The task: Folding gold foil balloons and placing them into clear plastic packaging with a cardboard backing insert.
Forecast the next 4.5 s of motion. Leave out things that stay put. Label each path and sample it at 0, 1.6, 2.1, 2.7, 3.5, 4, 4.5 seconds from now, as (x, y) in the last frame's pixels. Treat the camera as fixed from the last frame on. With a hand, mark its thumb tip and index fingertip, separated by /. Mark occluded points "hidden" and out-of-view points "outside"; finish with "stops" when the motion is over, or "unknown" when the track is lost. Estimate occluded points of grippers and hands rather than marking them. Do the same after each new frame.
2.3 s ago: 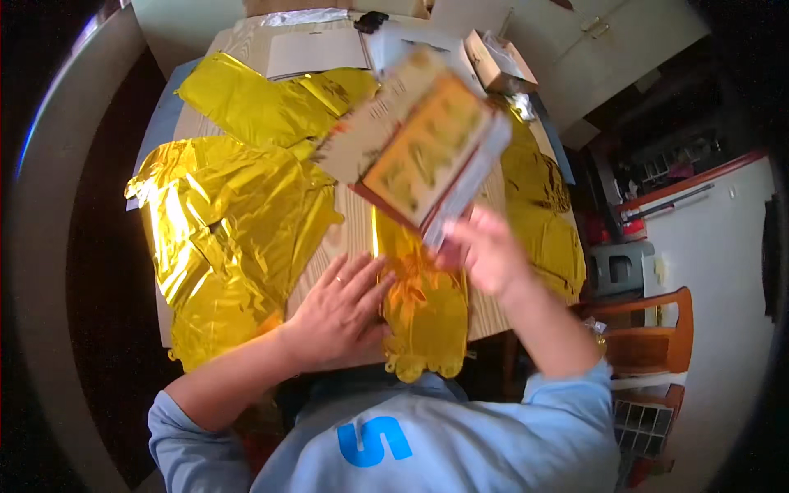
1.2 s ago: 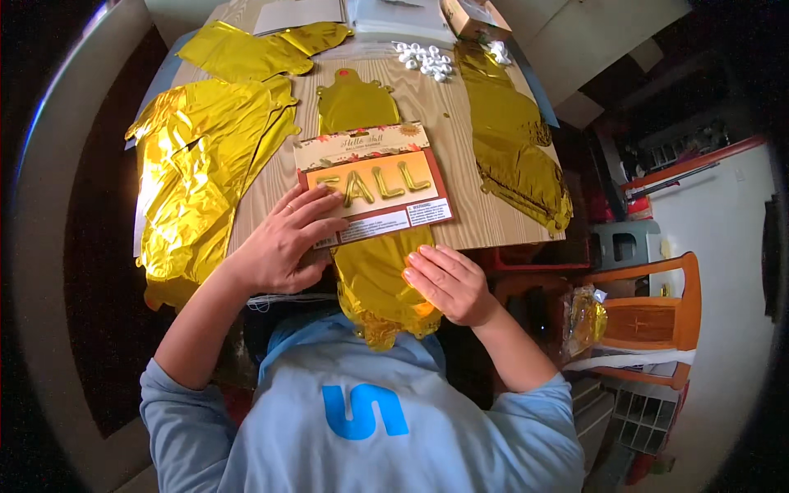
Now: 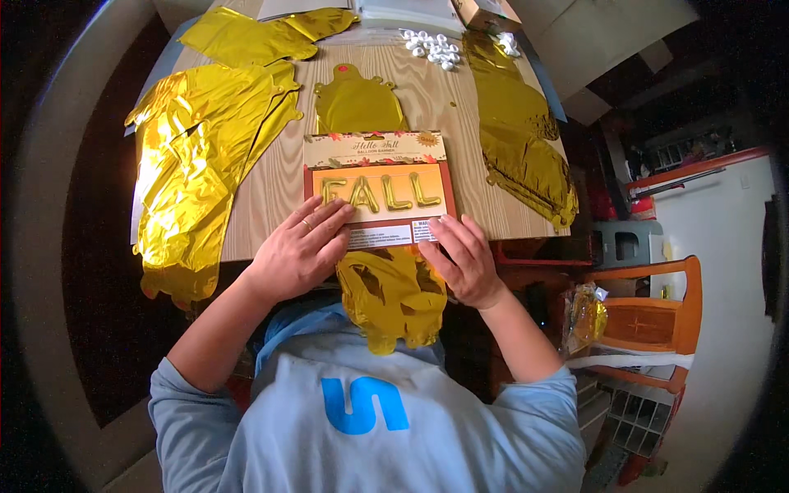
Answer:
cardboard backing insert printed FALL: (378, 191) (383, 148) (382, 198) (366, 200) (357, 211) (356, 212) (371, 182)
gold foil balloon bundle: (377, 228) (352, 156) (386, 176) (370, 178) (357, 181) (355, 180) (385, 157)
left hand: (335, 254)/(341, 234) (339, 252)/(331, 207) (351, 281)/(374, 226) (317, 255)/(348, 221) (316, 266)/(344, 242) (314, 268)/(343, 244) (351, 256)/(365, 218)
right hand: (434, 261)/(423, 244) (410, 214)/(411, 213) (430, 232)/(410, 228) (408, 258)/(396, 229) (397, 256)/(385, 230) (400, 256)/(387, 230) (409, 231)/(408, 206)

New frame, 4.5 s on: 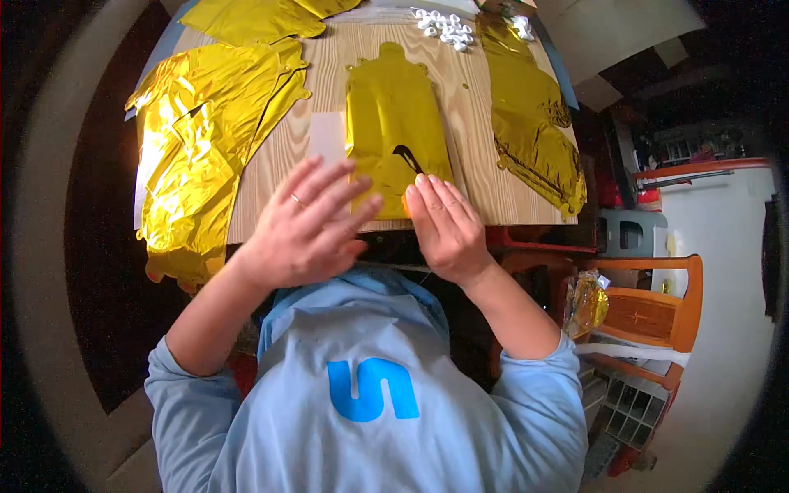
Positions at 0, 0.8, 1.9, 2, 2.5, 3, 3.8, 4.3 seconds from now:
cardboard backing insert printed FALL: (380, 163) (378, 164) (378, 164) (378, 164) (378, 164) (378, 164) (378, 164) (460, 131)
gold foil balloon bundle: (394, 138) (387, 144) (391, 142) (389, 141) (382, 134) (382, 134) (381, 141) (371, 151)
left hand: (358, 238)/(374, 200) (355, 232)/(374, 212) (337, 239)/(355, 213) (335, 241)/(352, 214) (369, 226)/(382, 170) (417, 210)/(447, 163) (396, 245)/(407, 191) (359, 245)/(386, 210)
right hand: (417, 213)/(417, 188) (426, 221)/(421, 194) (404, 252)/(395, 208) (382, 262)/(370, 221) (374, 257)/(354, 225) (381, 260)/(355, 227) (469, 214)/(478, 227) (487, 180)/(474, 193)

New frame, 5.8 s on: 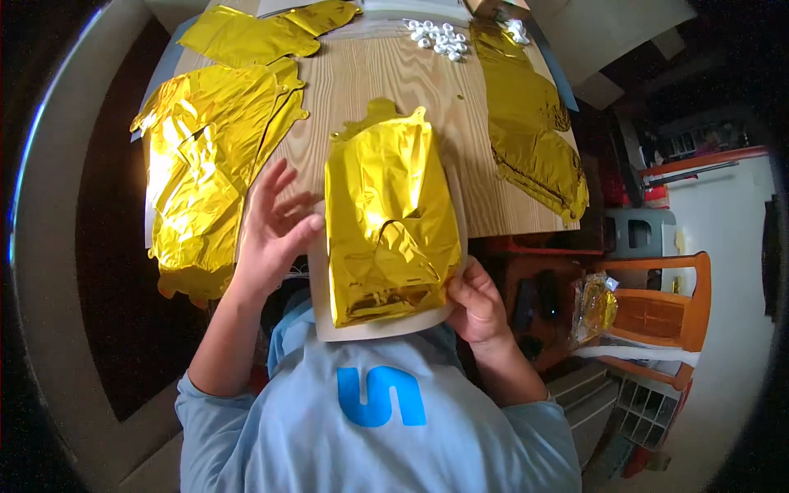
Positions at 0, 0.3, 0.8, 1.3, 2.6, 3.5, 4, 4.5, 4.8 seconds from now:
cardboard backing insert printed FALL: (387, 261) (385, 269) (379, 287) (379, 297) (377, 309) (364, 283) (365, 279) (365, 270) (374, 258)
gold foil balloon bundle: (388, 222) (398, 224) (385, 237) (387, 241) (386, 298) (363, 274) (359, 274) (360, 264) (375, 247)
left hand: (314, 215)/(284, 162) (307, 211)/(297, 164) (340, 243)/(322, 183) (339, 255)/(333, 193) (381, 272)/(385, 244) (354, 244)/(349, 230) (400, 235)/(384, 196) (393, 181)/(387, 187) (389, 194)/(379, 187)
right hand: (453, 281)/(443, 264) (460, 290)/(449, 273) (443, 270)/(443, 222) (434, 258)/(452, 210) (430, 269)/(425, 252) (423, 304)/(419, 290) (421, 302)/(415, 284) (430, 294)/(425, 276) (439, 282)/(436, 261)

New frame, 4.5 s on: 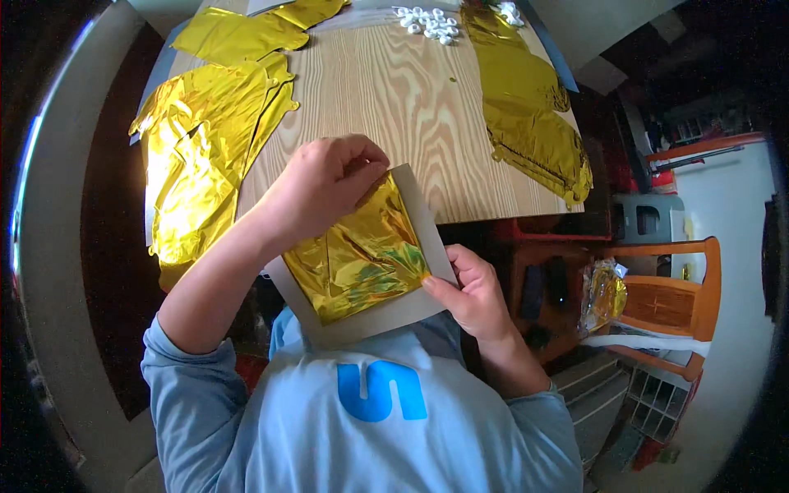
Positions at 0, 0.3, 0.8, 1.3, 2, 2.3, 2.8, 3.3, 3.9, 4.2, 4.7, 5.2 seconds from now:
cardboard backing insert printed FALL: (357, 256) (366, 243) (367, 234) (378, 237) (406, 236) (391, 234) (378, 215) (368, 205) (357, 202) stops
gold foil balloon bundle: (354, 250) (367, 231) (363, 224) (371, 222) (423, 214) (395, 207) (375, 198) (371, 188) (348, 184) stops
left hand: (381, 164)/(377, 171) (376, 177)/(368, 171) (348, 170)/(343, 174) (357, 147)/(350, 161) (243, 101)/(345, 130) (274, 209)/(363, 197) (317, 290)/(295, 294) (385, 214)/(374, 151) (382, 223)/(371, 154) (379, 223)/(366, 152) (334, 256)/(321, 162) (350, 217)/(332, 153)
right hand: (426, 280)/(420, 262) (435, 267)/(431, 246) (439, 260)/(440, 236) (466, 265)/(471, 234) (501, 269)/(506, 235) (466, 255)/(470, 231) (434, 237)/(452, 206) (426, 229)/(452, 193) (370, 201)/(389, 149) (359, 199)/(379, 144) unknown

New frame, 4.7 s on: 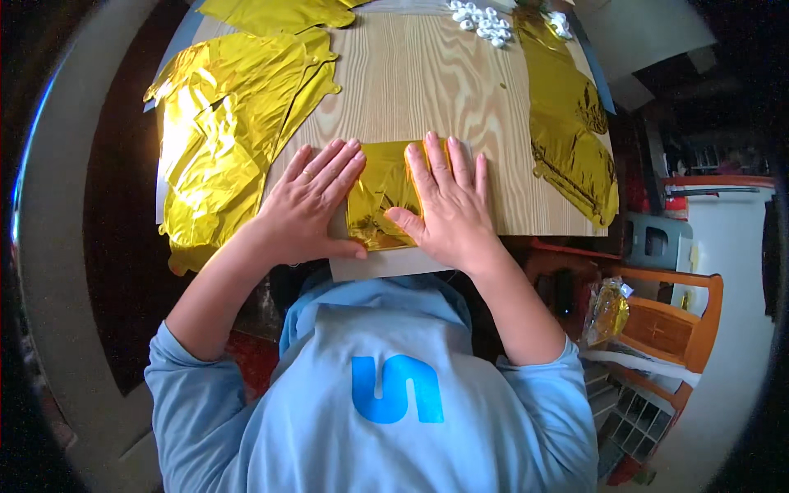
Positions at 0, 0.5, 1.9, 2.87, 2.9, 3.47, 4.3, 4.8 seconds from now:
gold foil balloon bundle: (394, 195) (394, 195) (394, 195) (394, 195) (394, 195) (394, 195) (394, 195) (409, 184)
left hand: (364, 254)/(360, 153) (386, 216)/(374, 145) (359, 183)/(368, 133) (364, 188)/(369, 137) (363, 188)/(368, 137) (411, 206)/(367, 142) (407, 211)/(366, 141) (413, 203)/(377, 136)

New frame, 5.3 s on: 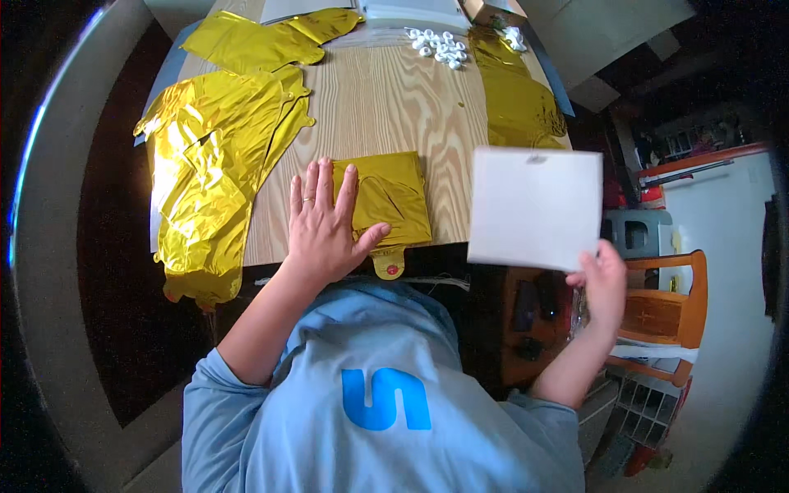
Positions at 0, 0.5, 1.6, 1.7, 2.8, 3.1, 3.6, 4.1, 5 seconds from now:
cardboard backing insert printed FALL: (535, 208) (374, 178) stops
gold foil balloon bundle: (376, 202) hidden (366, 187) (365, 186) (377, 185) stops
right hand: (578, 247)/(573, 242) (442, 206)/(454, 206) (402, 165)/(392, 135) (402, 165)/(393, 135) (411, 143)/(405, 136) (416, 143)/(413, 142) (401, 135)/(412, 147) (405, 147)/(415, 162) (409, 147)/(423, 160)

